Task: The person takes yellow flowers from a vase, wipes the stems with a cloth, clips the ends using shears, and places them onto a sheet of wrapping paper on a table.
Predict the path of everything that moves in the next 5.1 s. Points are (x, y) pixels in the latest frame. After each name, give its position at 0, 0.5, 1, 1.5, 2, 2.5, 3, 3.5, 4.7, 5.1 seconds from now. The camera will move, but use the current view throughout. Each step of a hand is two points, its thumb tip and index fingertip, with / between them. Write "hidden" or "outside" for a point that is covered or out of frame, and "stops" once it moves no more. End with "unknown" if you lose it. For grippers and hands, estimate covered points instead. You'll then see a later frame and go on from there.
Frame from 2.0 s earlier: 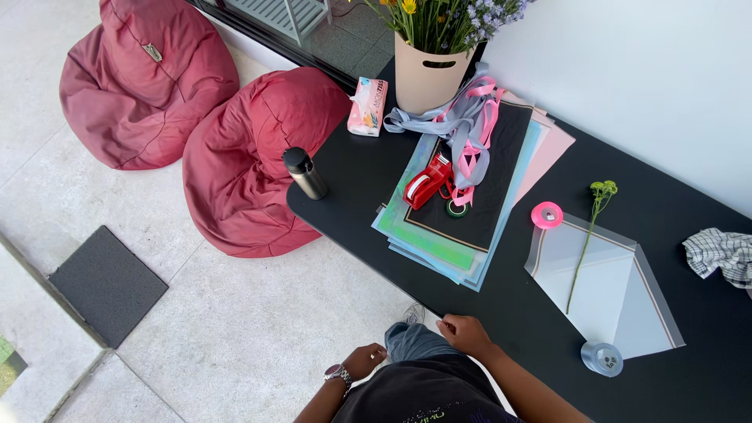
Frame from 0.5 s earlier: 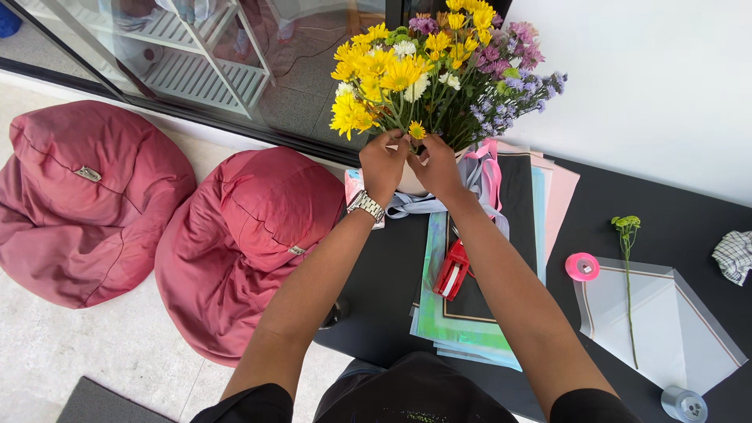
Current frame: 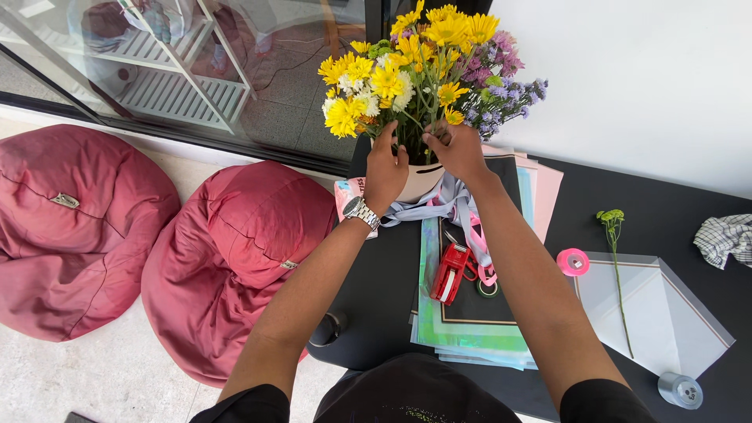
yellow flower stem: (444, 73) (464, 70) (435, 90) (418, 99) (399, 76) (395, 79) (404, 85) (397, 70) (394, 68) (398, 98)
left hand: (400, 147)/(396, 121) (400, 144)/(393, 131) (427, 136)/(419, 123) (419, 120)/(411, 122) (411, 113)/(404, 118) (407, 114)/(401, 119) (414, 116)/(403, 108) (409, 115)/(409, 116) (407, 115)/(402, 122) (408, 123)/(403, 125)
right hand: (429, 132)/(428, 132) (440, 116)/(439, 113) (418, 125)/(423, 127) (421, 152)/(416, 131) (409, 158)/(406, 129) (409, 156)/(413, 127) (406, 145)/(402, 133) (398, 158)/(410, 125) (408, 155)/(431, 120) (405, 141)/(405, 125)

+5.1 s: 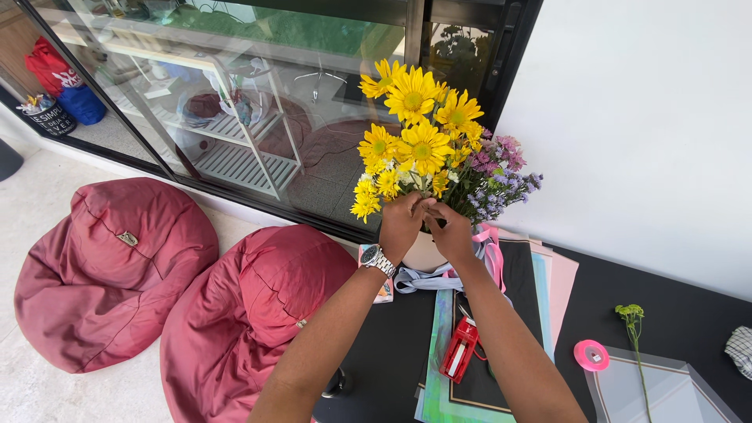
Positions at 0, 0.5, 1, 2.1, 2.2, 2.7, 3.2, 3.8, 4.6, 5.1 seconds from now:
yellow flower stem: (423, 176) (360, 223) (361, 256) (416, 397) (429, 412) outside outside outside outside outside
left hand: (429, 196)/(426, 198) (406, 209)/(399, 204) (392, 224)/(389, 228) (457, 369)/(451, 370) (474, 400)/(468, 398) outside outside outside outside outside
right hand: (427, 211)/(428, 199) (418, 215)/(415, 196) (426, 223)/(440, 189) (478, 370)/(458, 367) (488, 401)/(470, 402) outside outside outside outside (744, 357)/outside

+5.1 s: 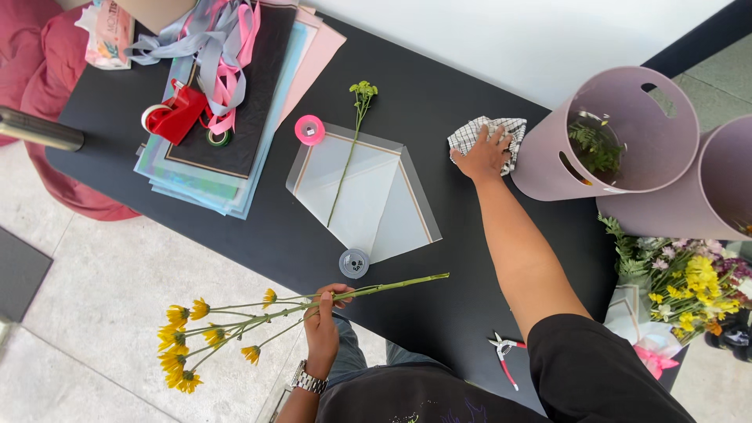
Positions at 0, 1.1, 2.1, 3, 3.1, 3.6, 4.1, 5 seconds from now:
yellow flower stem: (300, 305) (262, 247) (164, 292) (280, 230) (298, 231) (417, 246) (467, 225) (292, 273)
black and white checkered cloth: (486, 142) (332, 356) (322, 380) (312, 396) (349, 366) (404, 394) (476, 422) (488, 164)
left hand: (324, 291)/(344, 286) (271, 242)/(287, 240) (154, 296)/(185, 280) (324, 303)/(328, 280) (336, 299)/(339, 284) (432, 339)/(444, 300) (487, 318)/(497, 305) (364, 275)/(366, 276)
right hand: (454, 148)/(482, 120) (372, 315)/(342, 294) (343, 306)/(323, 294) (329, 339)/(338, 302) (358, 321)/(392, 278) (416, 335)/(416, 327) (474, 347)/(465, 325) (498, 152)/(485, 145)

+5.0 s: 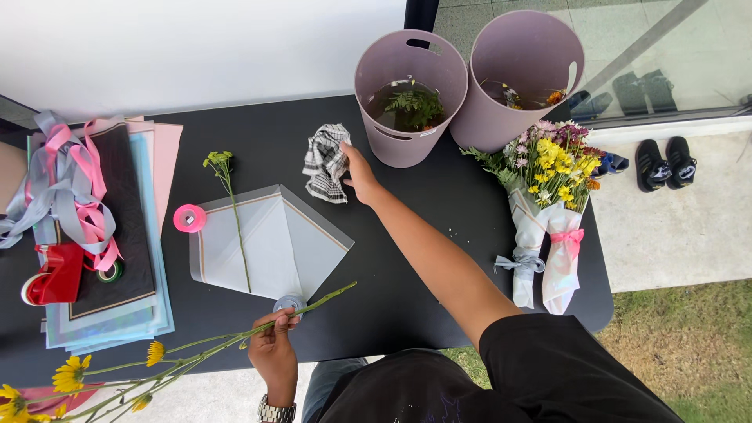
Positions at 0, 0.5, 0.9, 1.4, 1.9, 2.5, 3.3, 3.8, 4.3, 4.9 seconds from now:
yellow flower stem: (206, 352) (262, 287) (295, 264) (325, 264) (323, 266) (322, 268) (324, 272) stops
black and white checkered cloth: (327, 162) (308, 160) stops
red-handled shears: (462, 305) (462, 305) (458, 308) (462, 311) (441, 290) stops
left hand: (280, 314)/(285, 314) (330, 289)/(331, 291) (352, 271)/(354, 273) (362, 264)/(365, 263) (357, 260)/(359, 259) (357, 262)/(360, 261) stops
right hand: (345, 146)/(338, 145) (438, 293)/(444, 278) (460, 333)/(471, 291) (457, 333)/(477, 320) (434, 303)/(427, 286) (432, 302)/(425, 283) (430, 302)/(427, 283) (429, 304)/(426, 284) (432, 306)/(426, 288) (433, 303)/(431, 299)

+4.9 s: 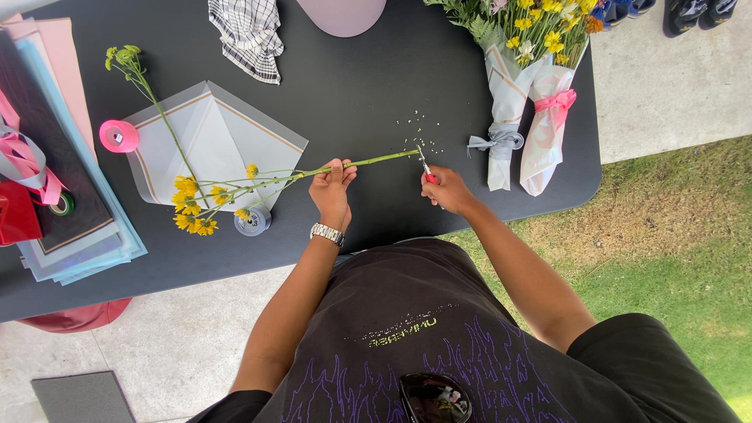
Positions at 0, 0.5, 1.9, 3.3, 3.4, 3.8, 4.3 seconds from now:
yellow flower stem: (297, 175) (298, 180) (284, 178) (157, 235) (165, 221) (162, 190) (152, 190)
black and white checkered cloth: (246, 33) (246, 33) (246, 33) (246, 33) (246, 33) (246, 33) (263, 37)
red-handled shears: (428, 172) (425, 171) (438, 187) (460, 179) stops
left hand: (337, 160)/(340, 159) (337, 161)/(340, 162) (328, 164)/(332, 163) (223, 287)/(217, 271) (217, 276)/(215, 262) (206, 245)/(207, 241) (202, 239)/(205, 237)
right hand: (424, 191)/(421, 187) (418, 188)/(421, 191) (424, 204)/(453, 173) (250, 282)/(245, 271) (249, 274)/(244, 265) (274, 87)/(281, 67) (277, 50)/(280, 29)

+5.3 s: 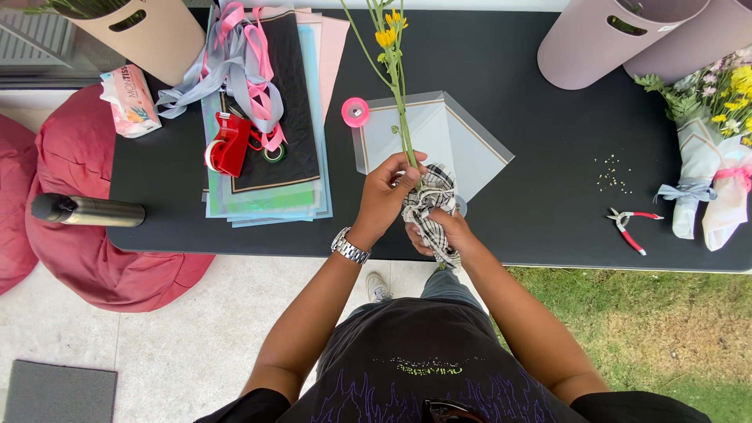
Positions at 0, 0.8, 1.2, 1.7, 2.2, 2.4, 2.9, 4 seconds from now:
yellow flower stem: (403, 118) (388, 129) (408, 105) (399, 110) (416, 105) (417, 101) (447, 86) (417, 110)
black and white checkered cloth: (432, 211) (425, 225) (423, 214) (440, 216) (427, 234) (438, 225) (456, 215) (506, 216)
left hand: (422, 168)/(422, 157) (391, 159)/(406, 152) (406, 173)/(403, 153) (414, 169)/(421, 161) (430, 175)/(430, 160) (432, 171)/(431, 159) (464, 163)/(460, 149) (416, 166)/(415, 161)
right hand: (420, 209)/(411, 202) (438, 213)/(389, 228) (419, 215)/(413, 195) (428, 214)/(425, 201) (424, 223)/(419, 210) (432, 220)/(435, 198) (449, 200)/(441, 193) (517, 208)/(520, 210)

